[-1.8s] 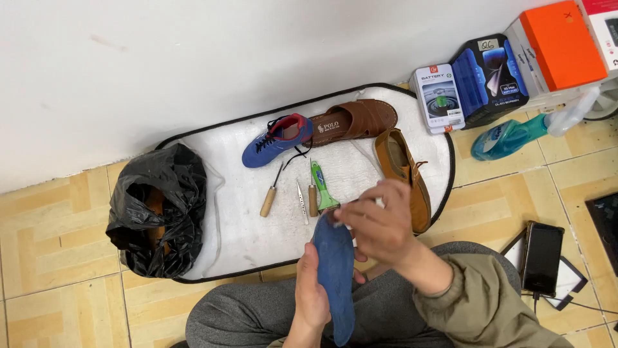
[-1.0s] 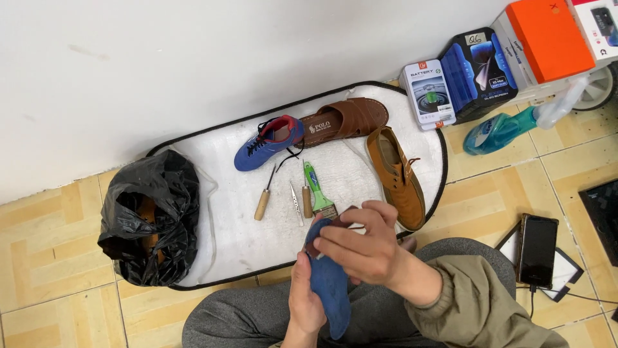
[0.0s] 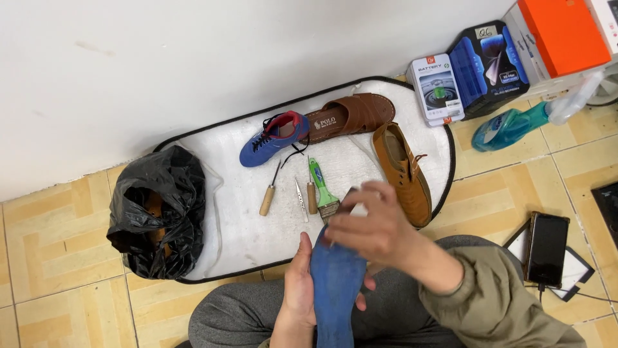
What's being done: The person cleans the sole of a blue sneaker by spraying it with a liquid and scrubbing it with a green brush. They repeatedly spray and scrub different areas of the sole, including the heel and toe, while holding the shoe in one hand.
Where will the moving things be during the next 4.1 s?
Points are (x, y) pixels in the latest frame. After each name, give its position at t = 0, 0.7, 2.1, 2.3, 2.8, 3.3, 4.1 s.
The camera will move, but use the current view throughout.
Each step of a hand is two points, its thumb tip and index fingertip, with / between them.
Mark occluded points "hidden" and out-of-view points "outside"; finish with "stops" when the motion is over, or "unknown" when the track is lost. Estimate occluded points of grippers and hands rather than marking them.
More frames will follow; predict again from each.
blue sneaker sole: (336, 288) (337, 286) (328, 272) (326, 278) (332, 279) (297, 268) (293, 249)
dark red sandpaper strip: (342, 211) (351, 207) (330, 251) (331, 263) (329, 251) (359, 171) (345, 187)
green-handled brush: (323, 189) (323, 189) (323, 189) (323, 189) (323, 189) (323, 189) (336, 179)
left hand: (303, 234)/(349, 229) (311, 237)/(354, 229) (295, 225)/(330, 215) (302, 226)/(337, 220) (306, 225)/(339, 221) (257, 239)/(288, 215) (250, 237)/(272, 210)
right hand: (324, 233)/(324, 231) (340, 223)/(336, 223) (319, 260)/(320, 249) (322, 263)/(324, 265) (324, 254)/(325, 256) (365, 174)/(361, 167) (344, 194)/(347, 187)

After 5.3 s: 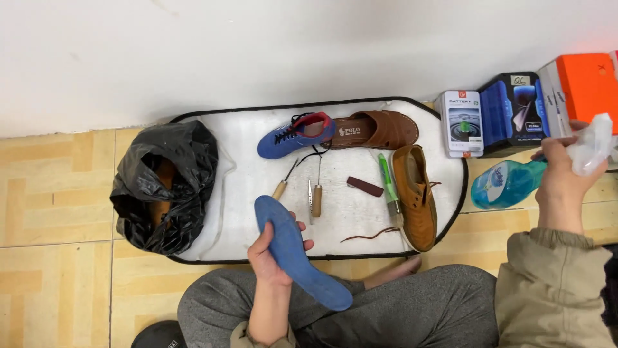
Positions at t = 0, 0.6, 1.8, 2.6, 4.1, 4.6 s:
blue sneaker sole: (295, 257) (308, 264) (299, 263) (305, 259) (318, 273) (338, 294)
teal spray bottle: (529, 176) (367, 306) (353, 310) (361, 300) (526, 174) (526, 174)
left hand: (267, 224)/(287, 211) (297, 214)/(322, 196) (305, 220)/(322, 192) (316, 212)/(329, 188) (310, 238)/(353, 209) (350, 249)/(383, 245)
right hand: (550, 144)/(573, 123) (338, 285)/(328, 261) (329, 288)/(318, 265) (335, 289)/(324, 262) (460, 191)/(450, 179) (349, 222)/(333, 219)

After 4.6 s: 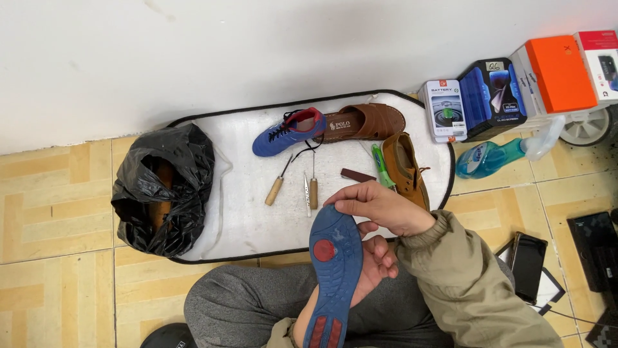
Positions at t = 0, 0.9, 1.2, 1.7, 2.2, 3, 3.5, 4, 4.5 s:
blue sneaker sole: (335, 276) (333, 252) (332, 251) (322, 243) (315, 239) (327, 236) (322, 239) (325, 244) (328, 250)
green-handled brush: (383, 172) (378, 161) (377, 166) (390, 201) (336, 269) (365, 204) (346, 245) (354, 230) (350, 236)
left hand: (343, 233)/(373, 226) (308, 243)/(337, 214) (305, 243)/(334, 211) (293, 235)/(322, 204) (291, 230)/(317, 195) (296, 229)/(325, 201) (292, 228)/(321, 202) (296, 233)/(325, 208) (309, 236)/(328, 216)
right hand: (340, 208)/(325, 207) (384, 175)/(387, 173) (384, 179)/(386, 180) (369, 203)/(372, 187) (337, 286)/(334, 279) (347, 200)/(350, 189) (346, 264)/(342, 252) (343, 249)/(342, 233) (339, 252)/(340, 240)

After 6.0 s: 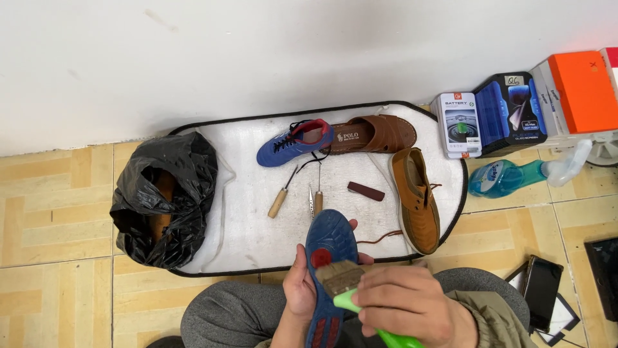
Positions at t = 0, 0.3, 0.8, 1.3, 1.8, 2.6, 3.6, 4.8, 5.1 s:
green-handled brush: (361, 307) (358, 312) (370, 295) (364, 285) (374, 311) (400, 272) (405, 259) (382, 281) (372, 296)
left hand: (297, 243)/(342, 219) (297, 242)/(332, 213) (291, 241)/(335, 217) (288, 243)/(319, 229) (299, 238)/(334, 212) (308, 241)/(349, 227) (307, 246)/(349, 229) (302, 244)/(336, 217) (294, 241)/(333, 216)
right hand: (355, 331)/(361, 316) (355, 335)/(359, 322) (365, 322)/(368, 304) (355, 310)/(357, 294) (372, 330)/(370, 320) (383, 282)/(384, 271) (387, 271)/(388, 254) (365, 293)/(372, 284) (371, 319)/(365, 311)

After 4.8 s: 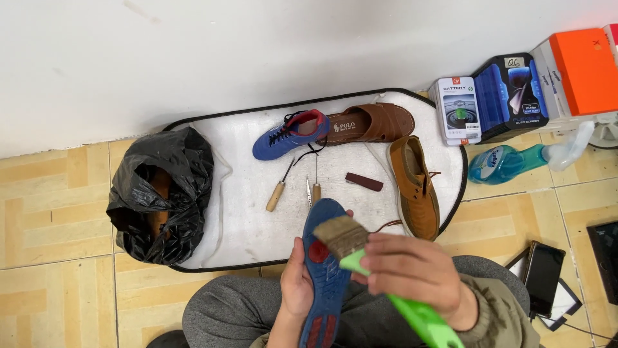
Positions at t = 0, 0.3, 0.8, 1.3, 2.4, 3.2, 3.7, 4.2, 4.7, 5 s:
blue sneaker sole: (327, 273) (321, 271) (318, 268) (316, 263) (323, 266) (329, 266) (327, 266) (324, 264) stops
green-handled brush: (377, 276) (366, 291) (388, 268) (362, 293) (381, 260) (364, 265) (376, 265) (414, 250) (411, 270) (401, 265)
left hand: (297, 239)/(332, 210) (289, 236)/(328, 210) (284, 235)/(324, 214) (283, 232)/(323, 203) (290, 240)/(316, 225) (297, 238)/(326, 222) (300, 232)/(341, 221) (295, 228)/(332, 199) (289, 226)/(332, 205) (285, 229)/(329, 212)
right hand: (360, 288)/(365, 279) (365, 314)/(359, 306) (376, 284)/(374, 272) (360, 314)/(357, 307) (365, 269)/(369, 257) (351, 279)/(348, 270) (359, 281)/(365, 269) (388, 255)/(395, 239) (386, 274)/(389, 263) (381, 272)/(380, 262)

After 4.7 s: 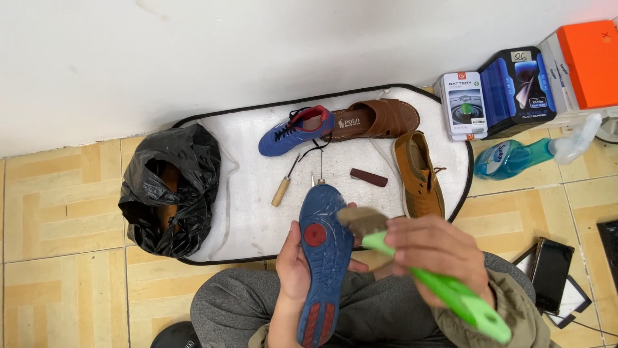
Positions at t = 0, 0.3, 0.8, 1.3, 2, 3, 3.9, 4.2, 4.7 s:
blue sneaker sole: (325, 260) (322, 260) (323, 257) (315, 252) (307, 247) (328, 251) (339, 258) stops
green-handled brush: (413, 265) (403, 260) (363, 301) (385, 267) (371, 297) (342, 330) (350, 318) (395, 267) (378, 296)
left hand: (293, 221)/(335, 202) (289, 224)/(333, 208) (291, 224)/(325, 194) (277, 228)/(305, 196) (271, 227)/(298, 190) (309, 208)/(348, 202) (326, 213)/(368, 225) (327, 218)/(366, 214) (322, 219)/(360, 210)
right hand: (388, 269)/(391, 258) (383, 267)/(382, 257) (363, 323)/(360, 311) (370, 278)/(371, 266) (365, 320)/(362, 308) outside/(343, 342) outside/(355, 339) (379, 269)/(374, 264) (388, 321)/(373, 312)

